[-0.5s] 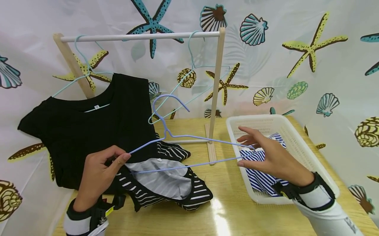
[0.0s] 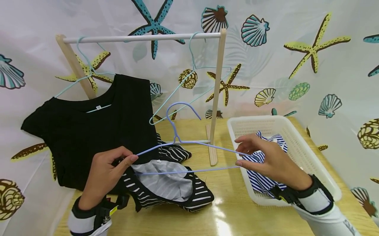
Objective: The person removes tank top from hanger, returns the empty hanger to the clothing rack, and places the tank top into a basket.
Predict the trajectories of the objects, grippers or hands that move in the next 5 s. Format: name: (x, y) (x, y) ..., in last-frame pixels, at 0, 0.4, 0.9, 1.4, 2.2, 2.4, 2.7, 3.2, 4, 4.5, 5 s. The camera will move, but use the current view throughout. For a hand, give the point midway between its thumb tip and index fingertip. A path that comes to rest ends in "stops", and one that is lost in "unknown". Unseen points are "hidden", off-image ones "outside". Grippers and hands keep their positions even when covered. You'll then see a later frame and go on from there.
lavender-blue wire hanger: (177, 141) (181, 142) (186, 142) (191, 140) (210, 135) (216, 134) (222, 133) (238, 130) (255, 126) (248, 122) (247, 123)
black tank top with white stripes: (167, 180) (164, 181) (164, 183) (166, 184) (167, 182) (168, 182) (169, 182) (172, 186) (178, 208) (172, 195) (172, 191)
left hand: (139, 157) (141, 157) (142, 157) (144, 162) (143, 163) (147, 163) (148, 164) (154, 169) (157, 178) (159, 152) (153, 147)
right hand: (235, 151) (236, 156) (240, 157) (247, 154) (265, 150) (270, 150) (275, 149) (291, 147) (301, 144) stops

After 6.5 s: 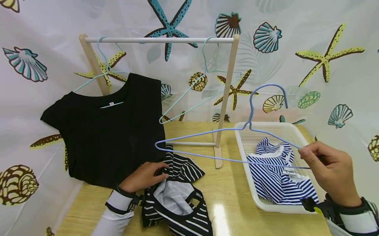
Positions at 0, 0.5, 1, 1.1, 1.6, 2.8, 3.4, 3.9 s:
lavender-blue wire hanger: (248, 125) (246, 127) (242, 128) (242, 129) (224, 135) (216, 145) (211, 141) (208, 140)
left hand: (171, 169) (168, 169) (168, 161) (166, 154) (171, 148) (165, 162) (162, 160) (159, 161)
right hand: (296, 150) (294, 150) (291, 150) (290, 151) (276, 153) (264, 156) (260, 156) (256, 156)

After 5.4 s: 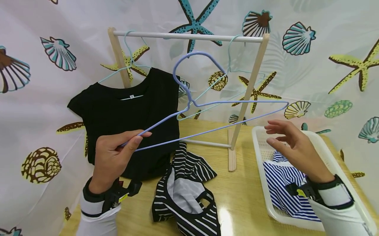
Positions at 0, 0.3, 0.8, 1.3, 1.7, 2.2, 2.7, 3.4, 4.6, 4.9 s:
lavender-blue wire hanger: (192, 104) (177, 91) (154, 73) (139, 59) (137, 63) (149, 63) (167, 54) (180, 63) (185, 65) (190, 66)
left hand: (147, 135) (138, 129) (125, 120) (117, 109) (117, 110) (128, 105) (144, 94) (157, 95) (162, 97) (168, 99)
right hand: (265, 130) (258, 116) (247, 107) (242, 107) stops

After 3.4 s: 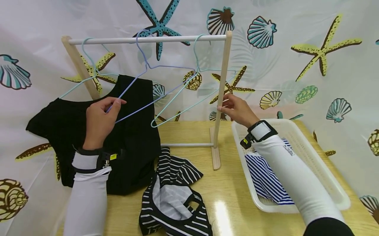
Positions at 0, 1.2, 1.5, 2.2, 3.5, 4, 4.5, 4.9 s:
lavender-blue wire hanger: (147, 66) (154, 68) (158, 69) stops
left hand: (126, 102) (133, 103) (139, 106) (133, 104) (169, 131) (176, 143) (184, 165) (190, 180)
right hand: (218, 106) (218, 105) (219, 106) (218, 106) (224, 108) (233, 122) (245, 131) (262, 132)

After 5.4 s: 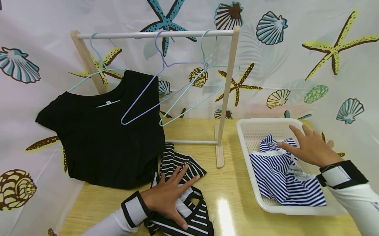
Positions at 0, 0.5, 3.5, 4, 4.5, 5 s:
black tank top with white stripes: (178, 193) (178, 193) (187, 205) (186, 203) (187, 193) (190, 184)
left hand: (194, 195) (190, 195) (192, 215) (192, 205) (194, 187) (195, 175)
right hand: (281, 134) (290, 137) (316, 150) stops

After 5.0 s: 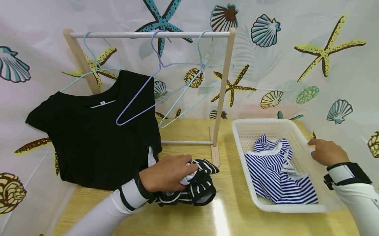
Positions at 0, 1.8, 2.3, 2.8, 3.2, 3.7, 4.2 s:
black tank top with white stripes: (187, 184) (239, 161) (268, 159) (292, 169) (294, 177) (291, 180) (290, 179)
left hand: (191, 176) (240, 151) (268, 150) (296, 163) (296, 169) (299, 175) unknown

